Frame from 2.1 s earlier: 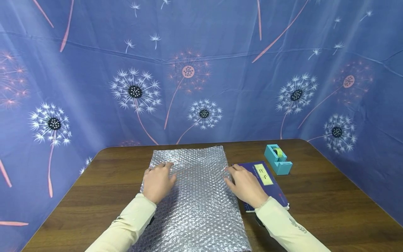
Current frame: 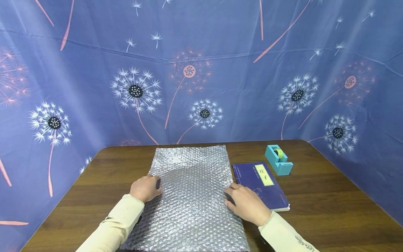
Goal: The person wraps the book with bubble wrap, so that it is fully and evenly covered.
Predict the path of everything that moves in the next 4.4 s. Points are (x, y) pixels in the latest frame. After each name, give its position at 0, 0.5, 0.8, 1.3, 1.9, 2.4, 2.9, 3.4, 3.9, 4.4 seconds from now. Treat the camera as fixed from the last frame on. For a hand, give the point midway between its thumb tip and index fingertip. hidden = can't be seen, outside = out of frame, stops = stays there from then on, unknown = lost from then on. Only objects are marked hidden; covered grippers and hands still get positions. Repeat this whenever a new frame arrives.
left hand: (163, 187) (163, 186) (163, 186) (162, 185) (162, 188) (168, 180) (194, 180) (219, 179) (234, 182) (242, 188)
right hand: (229, 201) (228, 201) (229, 200) (228, 201) (228, 203) (235, 195) (249, 187) (262, 183) (272, 182) (274, 182)

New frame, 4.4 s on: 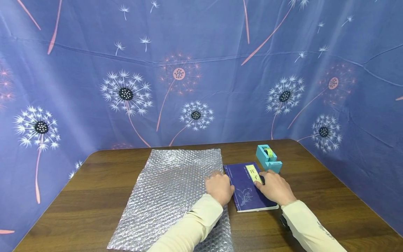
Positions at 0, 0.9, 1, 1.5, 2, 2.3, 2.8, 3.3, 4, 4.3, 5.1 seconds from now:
dark blue book: (249, 187) (248, 186) (248, 187) (249, 184) (247, 180) (247, 178) (247, 178) (247, 179) (242, 179) (236, 179) (213, 180)
left hand: (233, 187) (238, 191) (239, 191) (238, 186) (241, 180) (240, 177) (237, 180) (235, 179) (230, 178) (224, 178) (202, 179)
right hand: (264, 181) (263, 187) (264, 187) (265, 185) (264, 179) (262, 178) (265, 179) (266, 178) (260, 177) (255, 176) (234, 178)

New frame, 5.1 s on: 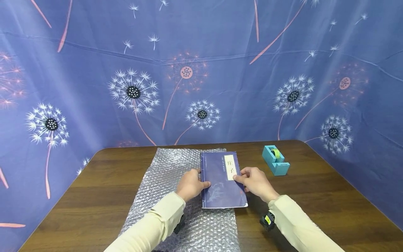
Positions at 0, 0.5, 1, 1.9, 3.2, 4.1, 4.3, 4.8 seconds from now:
bubble wrap sheet: (171, 183) (171, 183) (171, 183) (171, 183) (171, 183) (199, 217) (202, 217) (207, 218)
dark blue book: (222, 180) (209, 180) (199, 180) (192, 183) (191, 185) (201, 186) (205, 186) (212, 186)
left hand: (208, 179) (196, 180) (186, 181) (180, 189) (173, 196) (183, 195) (187, 193) (195, 191)
right hand: (241, 178) (228, 181) (217, 183) (209, 185) (212, 186) (222, 190) (226, 190) (233, 191)

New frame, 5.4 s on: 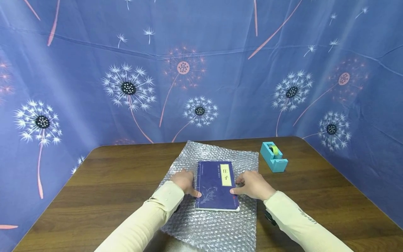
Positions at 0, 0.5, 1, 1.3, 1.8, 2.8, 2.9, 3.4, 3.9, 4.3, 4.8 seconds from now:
bubble wrap sheet: (209, 216) (210, 216) (209, 216) (209, 216) (212, 217) (211, 201) (210, 199) (208, 193) (213, 191) (190, 176) (190, 176)
left hand: (199, 187) (200, 186) (201, 188) (202, 201) (201, 227) (201, 216) (199, 212) (198, 202) (205, 197) (216, 201) (233, 197)
right hand: (237, 191) (239, 191) (239, 190) (245, 198) (255, 222) (251, 211) (249, 207) (245, 197) stops

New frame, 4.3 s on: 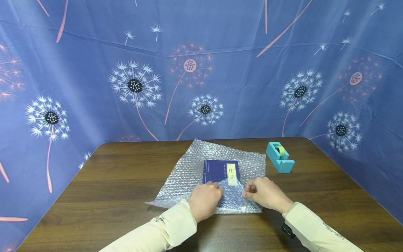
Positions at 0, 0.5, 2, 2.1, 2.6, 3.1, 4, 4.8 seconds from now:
left hand: (220, 200) (238, 198) (237, 199) (237, 199) (236, 199) (237, 199) (233, 198) (231, 194)
right hand: (249, 199) (249, 197) (266, 174) (265, 173) (257, 178) (252, 175) (246, 179) (240, 186)

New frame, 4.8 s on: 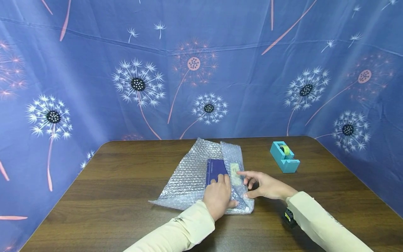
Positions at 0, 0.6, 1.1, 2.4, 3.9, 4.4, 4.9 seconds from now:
bubble wrap sheet: (198, 176) (197, 176) (197, 176) (197, 176) (201, 169) (200, 179) (201, 179)
left hand: (235, 194) (234, 198) (234, 197) (234, 197) (219, 188) (188, 180) (171, 189)
right hand: (244, 186) (240, 188) (236, 187) stops

